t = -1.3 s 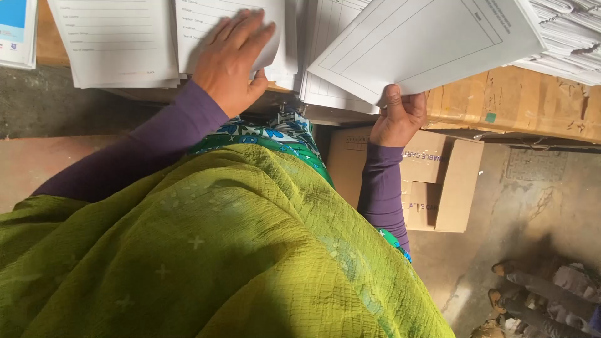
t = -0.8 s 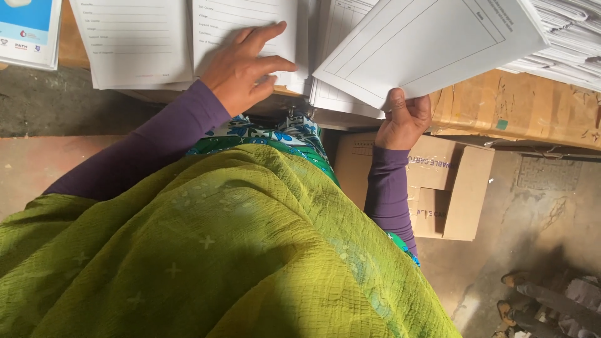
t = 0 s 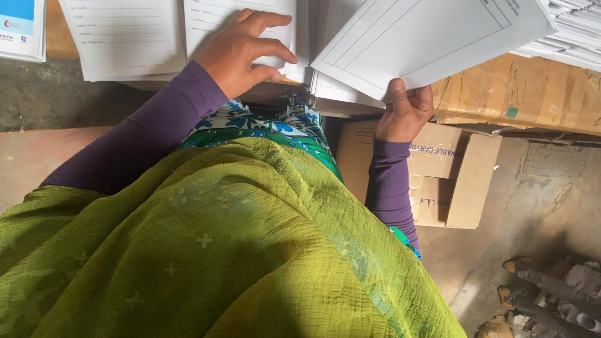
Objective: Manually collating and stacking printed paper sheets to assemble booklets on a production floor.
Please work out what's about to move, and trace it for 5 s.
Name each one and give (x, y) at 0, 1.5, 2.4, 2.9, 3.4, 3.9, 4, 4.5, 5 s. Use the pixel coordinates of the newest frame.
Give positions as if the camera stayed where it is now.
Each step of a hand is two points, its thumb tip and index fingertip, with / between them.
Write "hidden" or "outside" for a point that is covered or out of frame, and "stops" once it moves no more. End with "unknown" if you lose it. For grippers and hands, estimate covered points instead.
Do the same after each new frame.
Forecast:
bundle of white table-printed sheets: (432, 36) (312, 9) hidden hidden hidden hidden hidden hidden hidden
folded lined form sheet with blue inside: (235, 21) outside outside (117, 8) stops
bundle of white table-printed sheets: (333, 21) (333, 21) (333, 21) (333, 21) (362, 35) (393, 47) (406, 42) (391, 45) (324, 81)
left hand: (278, 75)/(289, 62) (192, 48)/(178, 17) outside (123, 4)/outside (331, 73)/(331, 31) (338, 59)/(336, 52) (329, 56)/(331, 46) (319, 51)/(314, 9) (293, 81)/(288, 23)
right hand: (395, 80)/(410, 67) (317, 80)/(325, 66) (302, 77)/(305, 59) (326, 76)/(351, 45) (329, 93)/(359, 61) (350, 95)/(404, 65) (380, 85)/(436, 61) (380, 90)/(394, 72) (356, 108)/(366, 93)

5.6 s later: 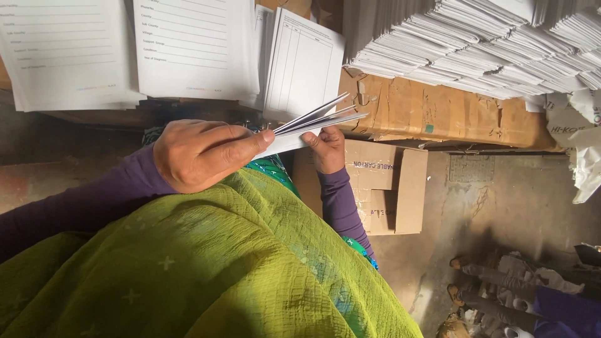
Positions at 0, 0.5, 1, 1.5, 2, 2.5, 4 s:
bundle of white table-printed sheets: (305, 125) (305, 151) (308, 148) (356, 76) (353, 77) (342, 75) (257, 78)
folded lined form sheet with blue inside: (190, 45) (190, 45) (190, 45) (190, 45) (191, 58) (194, 55) (196, 62)
left hand: (252, 139)/(272, 136) (262, 189)/(276, 184) (262, 189)/(281, 183) (219, 98)/(217, 58) (235, 100)/(238, 84) (216, 92)/(189, 35) (158, 78)/(150, 42)
right hand: (307, 136)/(312, 128) (301, 120)/(305, 114) (312, 126)/(315, 122) (333, 121)/(349, 97) (334, 119)/(344, 104) (330, 120)/(339, 102) (237, 120)/(234, 90)

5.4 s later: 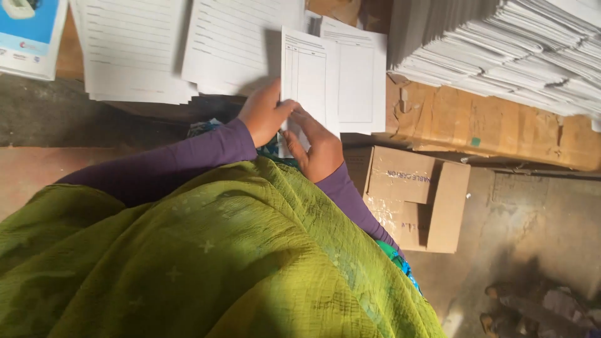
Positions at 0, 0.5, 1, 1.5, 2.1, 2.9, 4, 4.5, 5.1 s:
bundle of white table-printed sheets: (310, 83) (340, 125) (346, 132) (347, 133) (391, 62) (377, 65) (295, 56) hidden hidden
folded lined form sheet with blue inside: (239, 39) (239, 39) (239, 39) (239, 39) (239, 39) (240, 43) (227, 45) (127, 33) (159, 40)
left hand: (295, 100)/(295, 81) (288, 103)/(310, 106) (292, 102)/(318, 113) (294, 104)/(320, 114) (271, 100)/(279, 62) (266, 81)/(278, 69) (144, 70)/(181, 93) (82, 25)/(82, 7) (245, 66)/(259, 59)
right hand: (285, 133)/(289, 113) (346, 114)/(348, 101) (372, 118)/(344, 101) (372, 127)/(341, 103) (367, 110)/(378, 96) (361, 110)/(368, 98) (280, 93)/(290, 64) (291, 90)/(296, 66) (318, 114)/(350, 88)

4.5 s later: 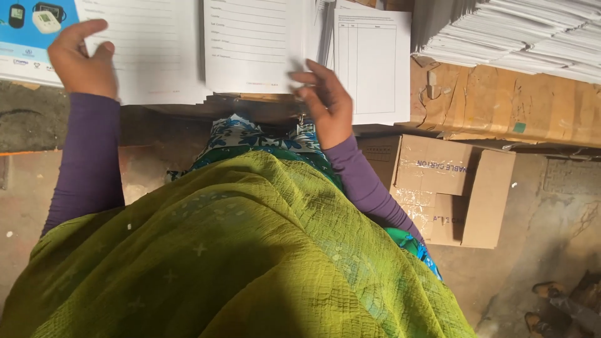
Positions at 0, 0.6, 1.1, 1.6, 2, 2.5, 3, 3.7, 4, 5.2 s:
folded lined form sheet with blue inside: (146, 45) (163, 53) stops
bundle of white table-printed sheets: (371, 68) (371, 68) (366, 71) (384, 109) (368, 132) (428, 54) (421, 58) (412, 60) (410, 59) (319, 43)
folded lined form sheet with blue inside: (254, 42) (254, 42) (254, 42) (254, 42) (254, 42) (254, 42) (254, 47) (252, 48) (251, 49) (171, 24)
left hand: (107, 41)/(105, 24) (254, 69)/(267, 61) (359, 93)/(343, 81) (301, 117)/(298, 113) (301, 120)/(316, 111) (286, 93)/(291, 57) (287, 93)/(295, 80) (284, 81)/(300, 74) (285, 84)/(297, 79) (192, 49)/(191, 31)
right hand: (302, 90)/(306, 65) (337, 111)/(370, 81) (346, 135)/(350, 105) (375, 108)/(376, 99) (383, 121)/(366, 97) (399, 109)/(407, 112) (395, 106)/(407, 96) (390, 109)/(407, 93) (389, 108)/(404, 93) (336, 89)/(348, 67)

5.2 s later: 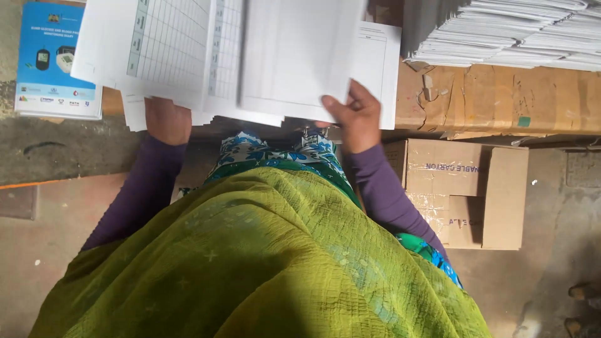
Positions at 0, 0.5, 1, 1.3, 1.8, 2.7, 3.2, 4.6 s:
bundle of white table-printed sheets: (300, 54) (306, 71) hidden hidden hidden hidden hidden hidden
folded lined form sheet with blue inside: (164, 49) (243, 66) (154, 75) (172, 75) stops
bundle of white table-printed sheets: (377, 70) (377, 70) (377, 70) (377, 70) (348, 76) (374, 108) (360, 121) (390, 68)
left hand: (189, 70)/(189, 55) (180, 115)/(218, 85) (130, 80)/(120, 64) (145, 79)/(136, 58) (319, 126)/(319, 106) (287, 111)/(295, 106) (281, 113)/(289, 111) (273, 99)/(280, 61)
right hand: (324, 96)/(335, 75) (291, 112)/(293, 85) (315, 114)/(334, 81) (322, 120)/(345, 87) (334, 127)/(336, 107) (355, 125)/(361, 118) (351, 125)/(349, 126) (382, 114)/(396, 100)

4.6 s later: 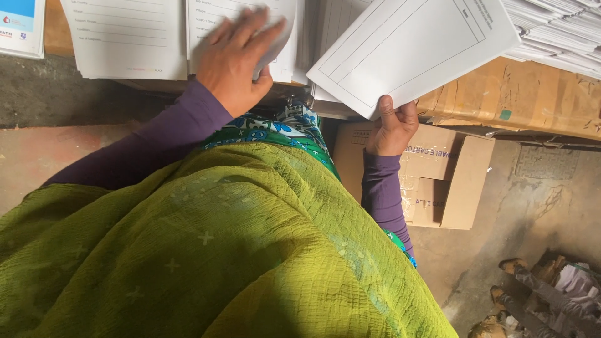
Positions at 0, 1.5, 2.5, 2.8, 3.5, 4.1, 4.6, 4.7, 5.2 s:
bundle of white table-printed sheets: (413, 49) (296, 43) hidden hidden hidden hidden hidden hidden hidden
folded lined form sheet with blue inside: (239, 30) (222, 28) (127, 29) stops
bundle of white table-printed sheets: (338, 21) (338, 21) (338, 21) (355, 44) (367, 129) (397, 76) (432, 56) (431, 58) (387, 40)
folded lined form sheet with blue inside: hidden hidden (239, 20) (239, 20) (239, 20) (239, 20) (241, 21) (242, 21) (221, 13)
left hand: (267, 66)/(280, 20) (181, 48)/(181, 36) (266, 75)/(276, 65) (327, 93)/(321, 85) (323, 115)/(336, 106) (302, 102)/(317, 52) (281, 64)/(294, 62) (279, 59)/(291, 59) outside
right hand: (384, 97)/(400, 83) (270, 90)/(265, 60) (312, 101)/(347, 62) (346, 105)/(356, 73) (405, 110)/(392, 93) (389, 100)/(397, 103) (399, 96)/(409, 89) (397, 97)/(409, 88) (377, 91)/(386, 75)

